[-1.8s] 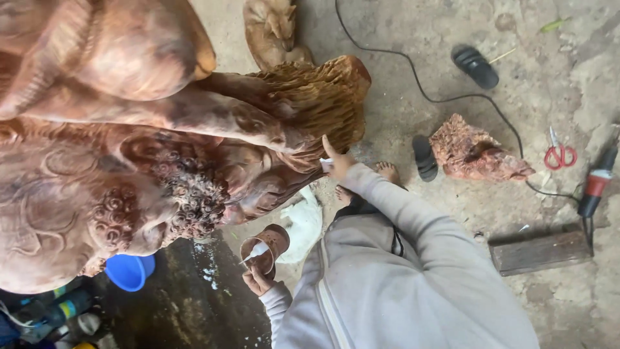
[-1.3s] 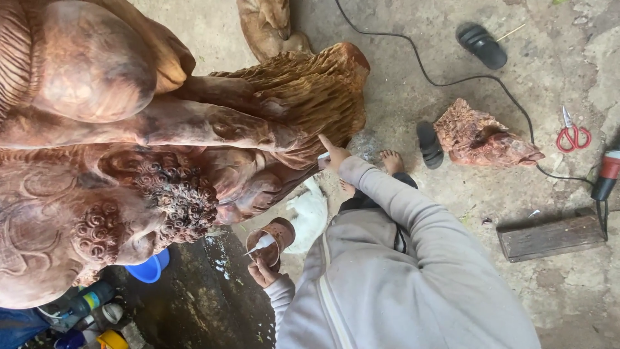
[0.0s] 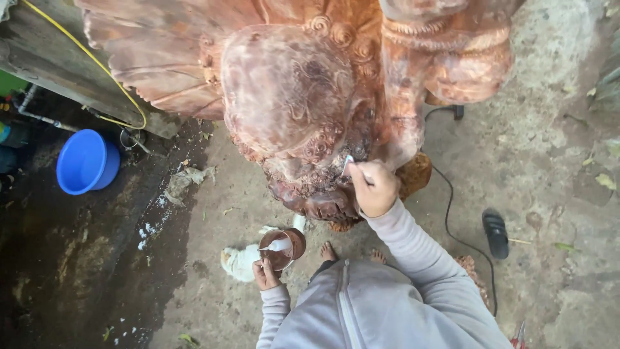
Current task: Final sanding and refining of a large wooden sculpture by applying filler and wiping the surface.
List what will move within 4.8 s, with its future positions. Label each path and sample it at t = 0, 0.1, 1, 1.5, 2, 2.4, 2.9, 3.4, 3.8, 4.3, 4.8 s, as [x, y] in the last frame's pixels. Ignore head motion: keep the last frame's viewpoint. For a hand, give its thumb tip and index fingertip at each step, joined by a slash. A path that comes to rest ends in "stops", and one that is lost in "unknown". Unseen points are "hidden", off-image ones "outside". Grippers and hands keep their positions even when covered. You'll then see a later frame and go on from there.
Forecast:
folded piece of sandpaper: [348, 165] [354, 145] [320, 103] [338, 109] [349, 106] [330, 100] [341, 109] [325, 72] [320, 52] [326, 70] [337, 96]
brown filler cup with small glue bottle: [281, 247] [279, 245] [288, 236] [278, 235] [277, 237] [288, 239] [282, 235] [284, 241] [284, 243] stops
left hand: [264, 260]/[266, 265] [262, 257]/[265, 262] [269, 246]/[273, 253] [261, 248]/[265, 253] [259, 250]/[264, 255] [270, 248]/[274, 255] [264, 246]/[268, 252] [266, 252]/[271, 258] [266, 255]/[270, 260] [265, 260]/[270, 266] [262, 256]/[268, 261]
right hand: [350, 164]/[364, 184] [359, 146]/[365, 151] [321, 101]/[326, 97] [340, 110]/[344, 107] [349, 106]/[354, 105] [330, 98]/[339, 107] [344, 105]/[348, 110] [324, 65]/[334, 75] [322, 42]/[327, 49] [327, 72]/[338, 82] [339, 94]/[340, 93]

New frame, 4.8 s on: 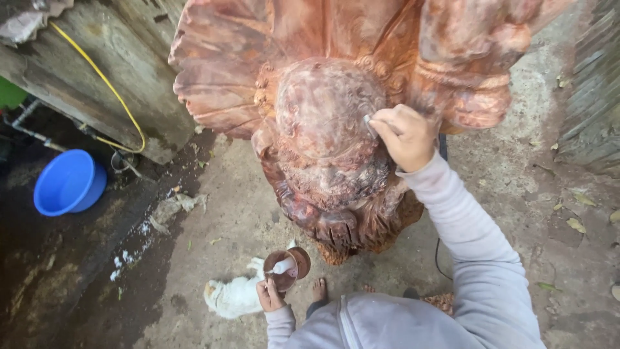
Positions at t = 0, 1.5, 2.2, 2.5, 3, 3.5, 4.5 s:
folded piece of sandpaper: [369, 123] [319, 198] [328, 193] [337, 194] [351, 195] [351, 200] [312, 175]
brown filler cup with small glue bottle: [285, 268] [265, 252] [248, 248] [260, 243] [258, 244] [266, 238] [271, 247]
left hand: [267, 279]/[272, 285] [245, 259]/[248, 265] [230, 256]/[233, 263] [241, 247]/[244, 253] [239, 248]/[241, 255] [248, 242]/[249, 249] [251, 250]/[252, 257]
right hand: [371, 121]/[372, 121] [316, 202]/[318, 200] [329, 191]/[329, 197] [330, 182]/[328, 188] [346, 184]/[350, 191] [342, 186]/[345, 195] [310, 176]/[312, 184]

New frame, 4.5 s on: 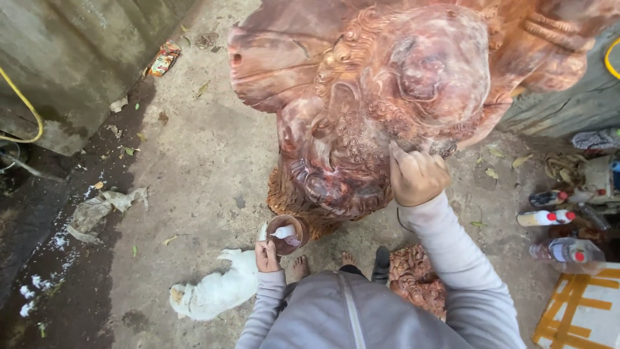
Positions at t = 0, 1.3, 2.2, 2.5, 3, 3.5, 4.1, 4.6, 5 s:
folded piece of sandpaper: [393, 146] hidden [359, 112] [386, 100] [377, 106] [387, 84] [399, 116] [414, 114] [422, 102]
brown filler cup with small glue bottle: [286, 234] [338, 249] [391, 251] [389, 250] [383, 250] [388, 246] [391, 241] [392, 241] [386, 244]
left hand: [264, 240]/[266, 248] [297, 180]/[299, 182] [361, 105]/[353, 111] [374, 90]/[380, 94] [377, 102]/[370, 109] [386, 78]/[377, 90] [393, 105]/[388, 113] [406, 113]/[396, 129] [420, 105]/[414, 120]
right hand: [392, 148]/[394, 156] [341, 237]/[317, 230] [396, 237]/[382, 225] [391, 237]/[377, 227] [383, 236]/[370, 227] [390, 232]/[378, 222] [392, 227]/[379, 217] [396, 227]/[381, 218] [388, 230]/[374, 221]

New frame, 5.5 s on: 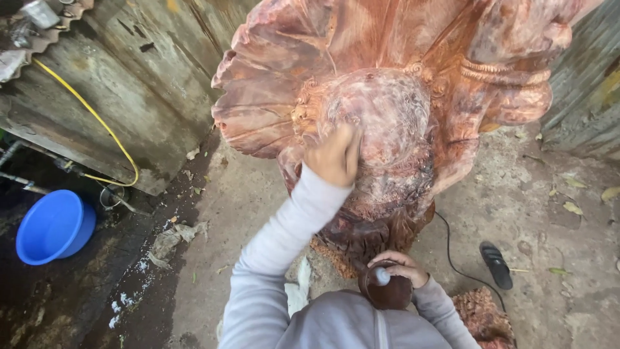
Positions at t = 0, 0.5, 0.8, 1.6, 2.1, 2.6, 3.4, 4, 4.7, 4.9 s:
folded piece of sandpaper: [356, 128] [347, 151] [352, 162] [323, 134] hidden hidden [350, 67] [346, 98] [342, 126] [341, 132]
left hand: [357, 132]/[354, 151] [348, 150]/[340, 154] [354, 159]/[342, 165] [324, 136]/[313, 139] [360, 142]/[351, 148] [352, 101]/[336, 120] [365, 69]/[345, 76] [331, 98]/[316, 116] [325, 135]/[319, 144] [342, 133]/[337, 132]

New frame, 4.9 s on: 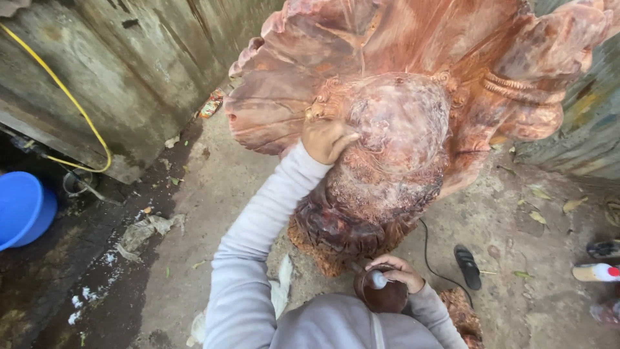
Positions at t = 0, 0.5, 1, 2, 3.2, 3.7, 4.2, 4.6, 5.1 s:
folded piece of sandpaper: [356, 137] [346, 146] [349, 133] hidden [323, 285] [317, 284] [420, 163] [366, 125] [358, 134]
brown filler cup with small glue bottle: [382, 288] [380, 290] [378, 290] [376, 295] [341, 294] [325, 301] [325, 290] [329, 286] [331, 280]
left hand: [358, 137]/[351, 136] [343, 138]/[343, 145] [348, 140]/[349, 139] [341, 113]/[345, 112] [331, 270]/[322, 276] [301, 260]/[308, 273] [291, 260]/[298, 274] [293, 258]/[298, 274] [294, 249]/[304, 263]
right hand: [382, 276]/[371, 264] [380, 278]/[368, 267] [379, 278]/[369, 266] [377, 284]/[367, 271] [332, 290]/[328, 264] [324, 287]/[328, 288] [427, 158]/[437, 165] [380, 137]/[368, 132] [397, 131]/[354, 134]

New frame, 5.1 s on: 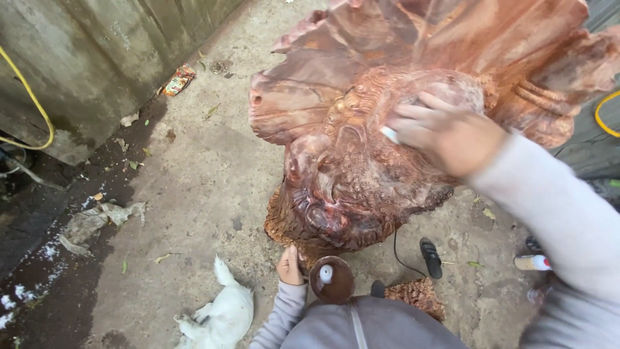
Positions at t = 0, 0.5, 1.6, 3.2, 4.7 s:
folded piece of sandpaper: [390, 134] [432, 99] hidden hidden hidden
brown filler cup with small glue bottle: [330, 279] [333, 280] outside outside outside
left hand: [291, 247]/[301, 262] [289, 248]/[300, 262] [366, 307]/[357, 322] outside outside
right hand: [433, 133]/[387, 133] [459, 111]/[439, 99] outside outside outside

